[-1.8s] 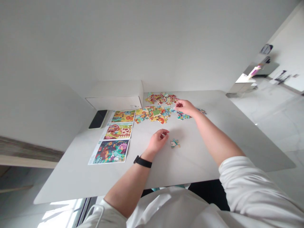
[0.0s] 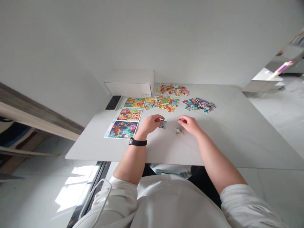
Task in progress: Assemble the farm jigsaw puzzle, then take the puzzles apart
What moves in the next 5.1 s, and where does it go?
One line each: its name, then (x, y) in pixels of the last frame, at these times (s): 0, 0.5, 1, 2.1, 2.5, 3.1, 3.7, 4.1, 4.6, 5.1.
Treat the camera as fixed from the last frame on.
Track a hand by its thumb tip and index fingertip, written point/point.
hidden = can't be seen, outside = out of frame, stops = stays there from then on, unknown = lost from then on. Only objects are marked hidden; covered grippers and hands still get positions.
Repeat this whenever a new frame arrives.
white and teal puzzle piece: (180, 130) (181, 132) (184, 136) (184, 136) (183, 137) (183, 136) stops
blue patterned puzzle piece: (162, 124) (163, 131) (166, 134) stops
left hand: (164, 123)/(163, 121) (164, 130)/(163, 128) (167, 133)/(168, 129) (169, 132)/(167, 128) (166, 119)/(164, 119) (169, 132)/(167, 127) (165, 119)/(164, 119) (159, 115)/(158, 114) (159, 116)/(158, 115) (159, 115)/(159, 116)
right hand: (178, 122)/(177, 121) (179, 134)/(179, 130) (182, 138)/(182, 133) (181, 134)/(181, 132) (184, 121)/(184, 121) (181, 134)/(181, 129) (180, 128)/(180, 127) (196, 119)/(195, 118) (200, 108)/(209, 101) (193, 103)/(195, 99)

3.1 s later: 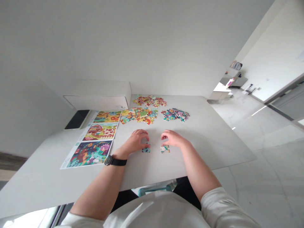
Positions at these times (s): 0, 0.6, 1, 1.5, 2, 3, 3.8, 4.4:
left hand: (150, 146)/(148, 141) (144, 133)/(144, 133) (138, 129)/(138, 128) (138, 130)/(137, 129) stops
right hand: (162, 146)/(162, 141) (161, 140)/(161, 139) (175, 129)/(175, 128) (178, 117)/(185, 110) (171, 114)/(173, 109) (170, 119)/(170, 113) (176, 108)/(174, 109) (180, 116)/(177, 114)

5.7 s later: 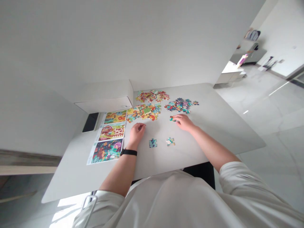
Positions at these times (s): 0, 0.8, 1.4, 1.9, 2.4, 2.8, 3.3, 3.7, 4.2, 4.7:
red, orange and green puzzle piece: (172, 118) (176, 125) (164, 129) (163, 127) (165, 128) (167, 128) (183, 138) stops
left hand: (144, 127)/(144, 127) (144, 127)/(145, 127) (157, 129)/(155, 124) (161, 129)/(158, 129) (162, 131)/(160, 132) (164, 134)/(163, 133) (170, 145)/(169, 139) (169, 143)/(168, 138) (157, 129)/(156, 126) (150, 126)/(148, 120)
right hand: (176, 122)/(172, 122) (178, 127)/(176, 124) (166, 127)/(166, 123) (165, 126)/(166, 127) (166, 126)/(167, 128) (168, 128)/(169, 127) (182, 137)/(183, 136) (183, 141)/(180, 138) (182, 127)/(182, 127) (187, 112)/(189, 110)

